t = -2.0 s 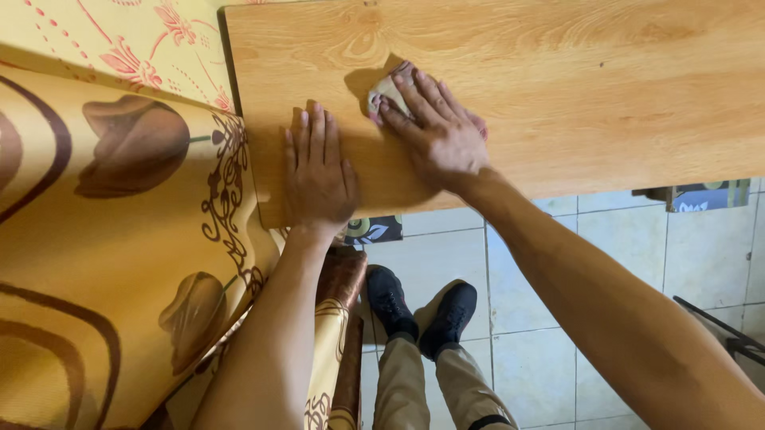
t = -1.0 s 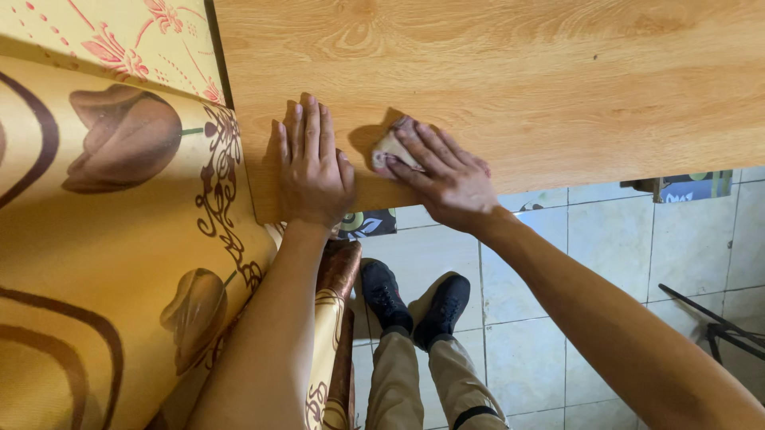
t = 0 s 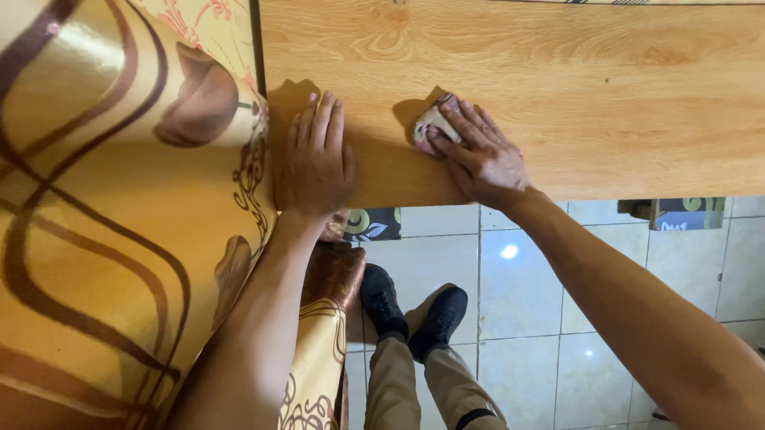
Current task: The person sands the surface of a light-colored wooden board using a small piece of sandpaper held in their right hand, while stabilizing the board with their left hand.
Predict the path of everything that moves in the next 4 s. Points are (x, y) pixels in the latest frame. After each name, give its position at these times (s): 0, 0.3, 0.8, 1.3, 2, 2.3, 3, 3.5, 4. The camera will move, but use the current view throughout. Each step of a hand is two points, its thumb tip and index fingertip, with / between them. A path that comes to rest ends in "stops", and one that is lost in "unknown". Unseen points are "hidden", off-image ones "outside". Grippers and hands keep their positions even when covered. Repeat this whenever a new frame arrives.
small crumpled beige sanding cloth: (438, 127) (419, 59) (406, 44) (332, 56) (312, 43) (290, 9) (279, 15) (281, 13) (346, 42)
left hand: (344, 145)/(336, 103) (323, 139)/(307, 101) (324, 141)/(302, 95) stops
right hand: (447, 155)/(432, 135) (429, 96)/(410, 71) (418, 80)/(399, 57) (354, 96)/(328, 70) (330, 78)/(300, 56) (312, 50)/(281, 18) (300, 58)/(268, 26) (302, 61)/(270, 24) (360, 85)/(336, 51)

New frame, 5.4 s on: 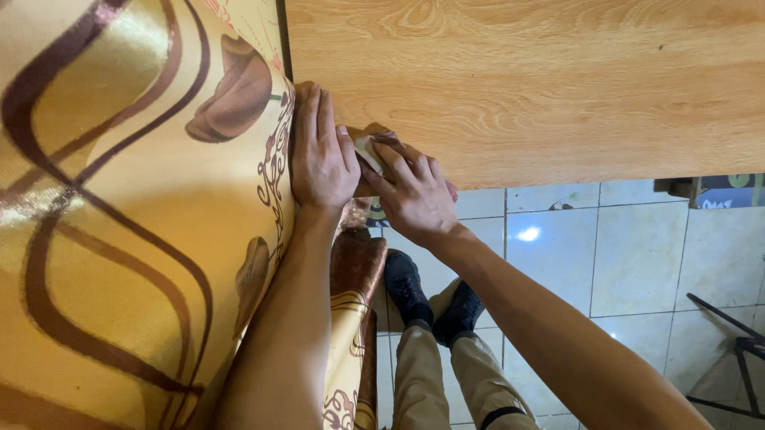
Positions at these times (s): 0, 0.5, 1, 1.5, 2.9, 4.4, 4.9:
small crumpled beige sanding cloth: (374, 153) (410, 101) (477, 103) (453, 88) (461, 20) (504, 68) (511, 51)
left hand: (340, 128)/(325, 91) (367, 138)/(367, 97) (397, 110)/(385, 70) (414, 103)/(401, 48) (428, 69)/(417, 19) (441, 83)/(432, 31) (468, 100)/(461, 50)
right hand: (383, 190)/(361, 159) (416, 143)/(399, 108) (484, 141)/(476, 111) (463, 128)/(452, 89) (469, 70)/(458, 29) (509, 117)/(501, 75) (512, 96)/(506, 56)

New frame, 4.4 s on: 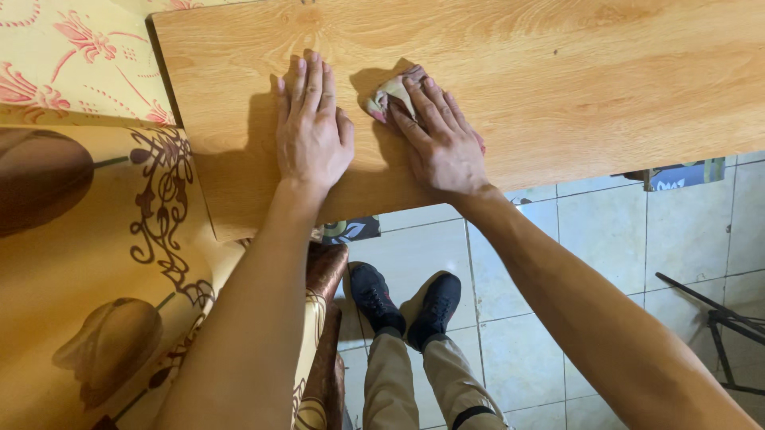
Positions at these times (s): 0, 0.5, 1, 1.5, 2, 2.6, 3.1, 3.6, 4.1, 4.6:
small crumpled beige sanding cloth: (396, 94) (401, 76) (445, 78) (448, 118) (428, 117) (426, 71) (470, 18) (498, 9) (497, 46) (477, 30)
left hand: (342, 112)/(323, 63) (373, 125)/(357, 78) (386, 130)/(356, 77) (388, 129)/(357, 75) (393, 131)/(362, 75) (396, 118)/(374, 79) (422, 97)/(425, 50) (438, 85)/(424, 51) (436, 90)/(424, 45) (435, 93)/(426, 42)
right hand: (411, 141)/(394, 102) (412, 119)/(397, 81) (454, 123)/(442, 84) (460, 162)/(445, 123) (440, 164)/(426, 126) (444, 115)/(423, 78) (487, 61)/(468, 23) (510, 50)/(494, 14) (512, 87)/(496, 53) (484, 77)/(471, 35)

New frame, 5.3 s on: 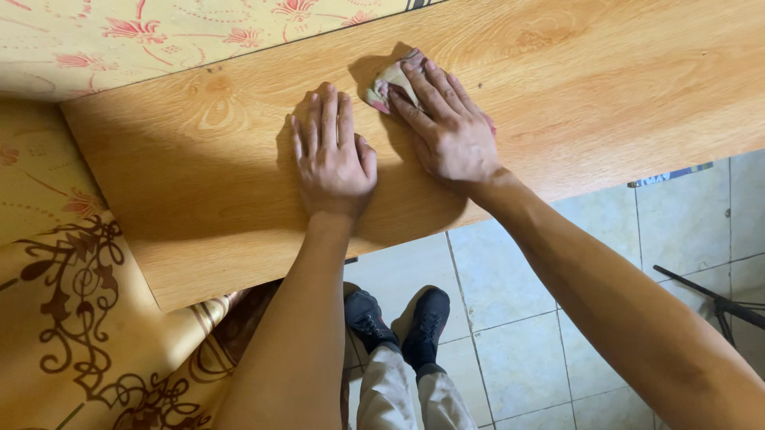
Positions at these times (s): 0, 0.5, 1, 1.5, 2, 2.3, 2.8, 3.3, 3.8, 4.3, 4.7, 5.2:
small crumpled beige sanding cloth: (396, 82) (398, 59) (445, 78) (413, 137) (423, 46) (407, 118) (440, 40) (446, 130) (513, 84) (505, 115) (495, 23) (504, 54)
left hand: (360, 140)/(342, 91) (360, 139)/(342, 91) (359, 140)/(340, 92) (363, 136)/(343, 91) (362, 139)/(342, 91) (362, 137)/(343, 91) (361, 136)/(339, 89) (370, 132)/(345, 88) (442, 137)/(420, 88) (443, 143)/(421, 93) stops
right hand: (416, 127)/(392, 91) (416, 102)/(393, 64) (461, 116)/(443, 85) (426, 176)/(407, 140) (437, 89)/(418, 51) (422, 160)/(402, 124) (463, 71)/(448, 37) (456, 173)/(441, 134) (523, 123)/(512, 83) (513, 157)/(498, 122) (504, 70)/(491, 26) (517, 89)/(500, 57)

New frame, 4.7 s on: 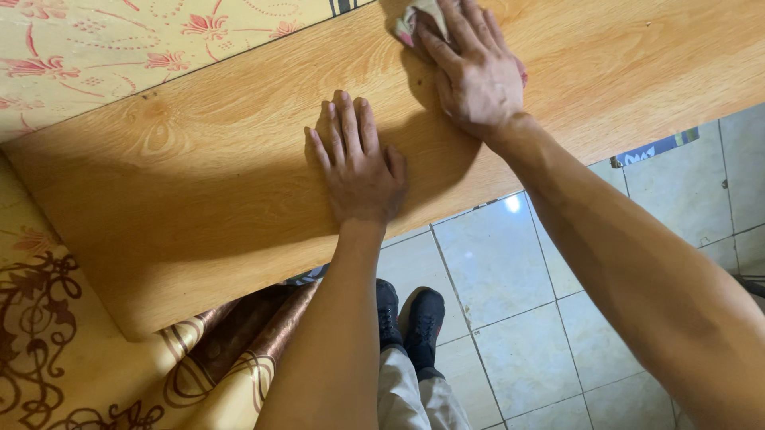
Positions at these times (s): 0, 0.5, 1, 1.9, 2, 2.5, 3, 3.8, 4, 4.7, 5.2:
small crumpled beige sanding cloth: (423, 21) (438, 51) (400, 72) (447, 83) (468, 60) (432, 29) (484, 71) (514, 77) (503, 25) outside (527, 0)
left hand: (389, 149)/(358, 100) (392, 146)/(361, 100) (388, 147)/(361, 100) (389, 147)/(361, 101) (389, 146)/(361, 100) (390, 149)/(359, 102) (388, 146)/(356, 98) (467, 109)/(445, 58) stops
right hand: (441, 67)/(420, 25) (456, 85)/(435, 55) (416, 113)/(393, 78) (463, 122)/(444, 92) (483, 101)/(464, 70) (444, 72)/(426, 33) (503, 108)/(482, 73) (534, 116)/(513, 80) (520, 73)/(503, 26) (514, 35)/outside (542, 41)/(519, 4)

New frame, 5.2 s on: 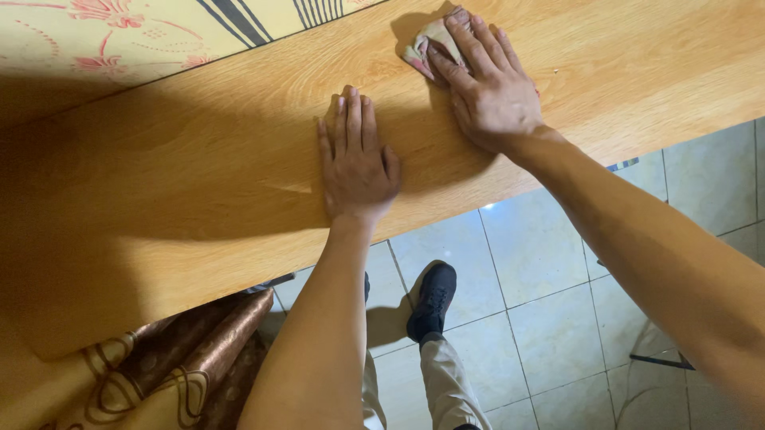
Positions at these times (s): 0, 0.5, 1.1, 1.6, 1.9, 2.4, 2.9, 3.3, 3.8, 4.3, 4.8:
small crumpled beige sanding cloth: (436, 45) (408, 70) (403, 67) (428, 33) (424, 102) (415, 67) (462, 96) (437, 126) (497, 79) (520, 102) (492, 52)
left hand: (386, 148)/(361, 97) (386, 151)/(360, 100) (385, 148)/(360, 98) (387, 148)/(361, 97) (383, 148)/(361, 98) (384, 147)/(361, 97) (381, 147)/(360, 96) (386, 142)/(364, 96) (397, 134)/(385, 98) (465, 111)/(446, 61) (467, 109)/(436, 54)
right hand: (453, 84)/(430, 48) (427, 110)/(404, 73) (419, 107)/(398, 70) (443, 75)/(421, 38) (435, 139)/(420, 108) (425, 107)/(405, 70) (471, 129)/(454, 97) (447, 161)/(426, 129) (500, 121)/(490, 84) (529, 137)/(516, 101) (497, 97)/(484, 56)

